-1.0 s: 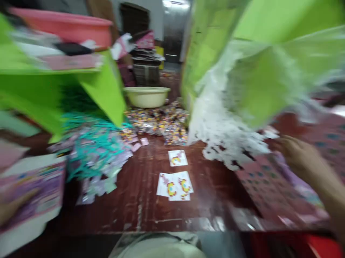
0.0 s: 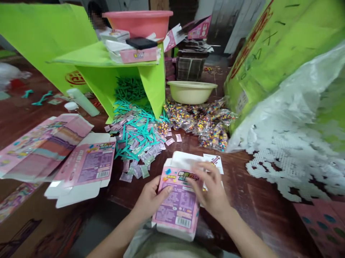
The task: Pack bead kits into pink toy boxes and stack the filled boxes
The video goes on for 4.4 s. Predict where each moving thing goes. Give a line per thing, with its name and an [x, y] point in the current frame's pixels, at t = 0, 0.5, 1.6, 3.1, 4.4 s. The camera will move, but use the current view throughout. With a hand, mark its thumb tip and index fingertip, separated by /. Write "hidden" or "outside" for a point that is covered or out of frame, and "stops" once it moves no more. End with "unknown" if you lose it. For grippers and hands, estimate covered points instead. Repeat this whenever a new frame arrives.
pink toy box: [178, 198] [186, 207] [157, 197] [137, 198] [172, 197]
teal plastic tool: hidden hidden hidden [195, 145] [186, 168]
left hand: [172, 187]/[172, 179] [170, 175]/[171, 171] [130, 191]/[128, 193] [135, 184]/[133, 182] [165, 198]/[158, 183]
right hand: [189, 180]/[189, 168] [204, 186]/[199, 176] [151, 156]/[148, 144] [166, 138]/[172, 140] [191, 154]/[190, 146]

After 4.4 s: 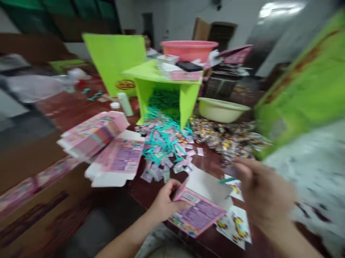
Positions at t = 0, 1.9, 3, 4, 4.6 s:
pink toy box: [198, 208] [173, 204] hidden [201, 193] [232, 217]
teal plastic tool: [227, 180] [181, 185] hidden [214, 189] hidden
pixel pattern card: [240, 226] [240, 226] [246, 231] [268, 221] hidden
left hand: [191, 206]/[183, 189] [171, 206]/[164, 192] unknown
right hand: [239, 168]/[230, 161] outside [237, 207]/[235, 205] [280, 222]/[277, 204] unknown

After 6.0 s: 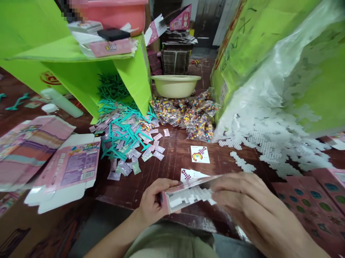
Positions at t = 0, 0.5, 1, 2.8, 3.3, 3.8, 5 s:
pink toy box: [190, 193] [182, 188] [192, 196] [179, 203] hidden hidden hidden
pink toy box: [73, 168] [73, 168] [73, 168] hidden hidden [85, 166] [166, 199]
white plastic pegboard: [190, 197] [180, 185] hidden hidden hidden hidden hidden
left hand: [178, 212]/[169, 187] [175, 203]/[165, 180] [175, 212]/[167, 188] unknown
right hand: [218, 200]/[205, 197] [217, 193]/[199, 190] unknown

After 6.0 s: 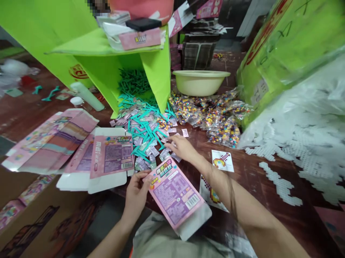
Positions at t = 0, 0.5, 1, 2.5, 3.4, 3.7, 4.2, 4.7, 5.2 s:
pink toy box: [175, 195] [170, 201] [169, 210] [182, 183] [209, 188] [202, 185] [201, 196] [206, 197] [203, 214]
teal plastic tool: [163, 136] [163, 141] [166, 119] hidden hidden [209, 180] hidden hidden hidden
pixel pattern card: [222, 161] [222, 161] [222, 161] [223, 160] [272, 181] [283, 189] [216, 185] [217, 185] [205, 184]
white plastic pegboard: [280, 184] [280, 184] [280, 184] [280, 184] [280, 180] [280, 185] [216, 184] [232, 187] hidden
left hand: [151, 178]/[149, 179] [163, 215]/[168, 178] [168, 206]/[170, 175] [177, 176]/[171, 169] [198, 196]/[187, 182] [192, 195]/[184, 177] [192, 200]/[181, 180] [193, 199]/[180, 179] [189, 204]/[178, 174]
right hand: [166, 146]/[167, 142] [165, 147]/[168, 143] [166, 123]/[173, 121] [223, 160]/[222, 149] [268, 179]/[278, 172] [293, 190]/[286, 181] [230, 190]/[219, 177] [239, 190]/[239, 180] [225, 204]/[224, 186]

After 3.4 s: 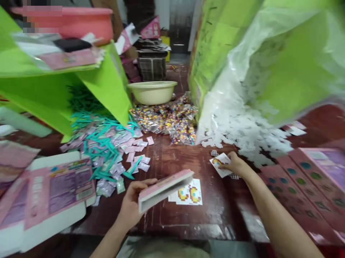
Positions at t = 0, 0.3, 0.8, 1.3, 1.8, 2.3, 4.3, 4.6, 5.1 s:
pink toy box: [164, 191] [162, 189] [159, 201] [157, 201] [160, 219] [160, 231] hidden hidden hidden
pink toy box: [13, 208] [13, 208] [13, 208] [13, 208] [13, 208] [13, 208] [66, 181] [144, 197] [159, 211]
pixel pattern card: [222, 165] [206, 173] [150, 189] [158, 187] [161, 188] hidden hidden hidden hidden
white plastic pegboard: [225, 162] [200, 170] [142, 189] [164, 185] hidden hidden hidden hidden hidden
left hand: [153, 203]/[143, 193] [152, 204]/[144, 187] [150, 209]/[141, 192] [150, 208]/[141, 191] [150, 214]/[138, 186] [144, 207]/[143, 197] [33, 195]/[8, 182] [127, 201]/[121, 179] [143, 204]/[141, 181]
right hand: [219, 164]/[224, 156] [211, 172]/[206, 165] [160, 189]/[153, 180] [176, 185]/[173, 177] [178, 200]/[174, 184] [176, 209]/[171, 202] [145, 195]/[126, 188] [120, 183]/[109, 178] [166, 188]/[162, 177]

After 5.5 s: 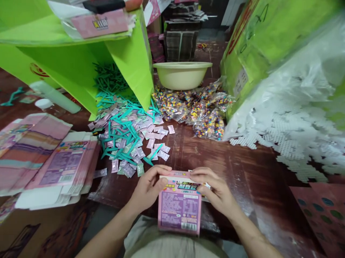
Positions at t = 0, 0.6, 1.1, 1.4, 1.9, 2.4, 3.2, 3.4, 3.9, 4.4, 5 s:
pink toy box: [180, 204] [164, 203] [143, 209] [152, 205] [149, 210] [149, 200] [161, 198] [154, 195] [150, 194] [168, 204] [168, 182]
teal plastic tool: [153, 154] [153, 154] [151, 155] [154, 157] [196, 177] [207, 170] [207, 160] [203, 163] [200, 176] [200, 174] hidden
pixel pattern card: [200, 186] [200, 186] [200, 186] [200, 186] [200, 186] [201, 186] [197, 180] [197, 179] [196, 180] [185, 179] hidden
left hand: [167, 175]/[168, 173] [144, 181]/[140, 183] [129, 215]/[123, 198] [146, 219]/[153, 176] [143, 207]/[142, 184] [143, 196]/[140, 182] [154, 191]/[151, 180] [149, 188]/[144, 180] [144, 189]/[139, 180] [161, 201]/[156, 185] [162, 177]/[156, 170]
right hand: [196, 184]/[191, 177] [179, 166]/[171, 165] [156, 154]/[150, 153] [157, 152]/[156, 153] [199, 176]/[196, 168] [206, 172]/[210, 174] [202, 169]/[204, 167] [195, 174]/[202, 168] [198, 183]/[201, 180] [192, 174]/[196, 172] [201, 119]/[194, 109]

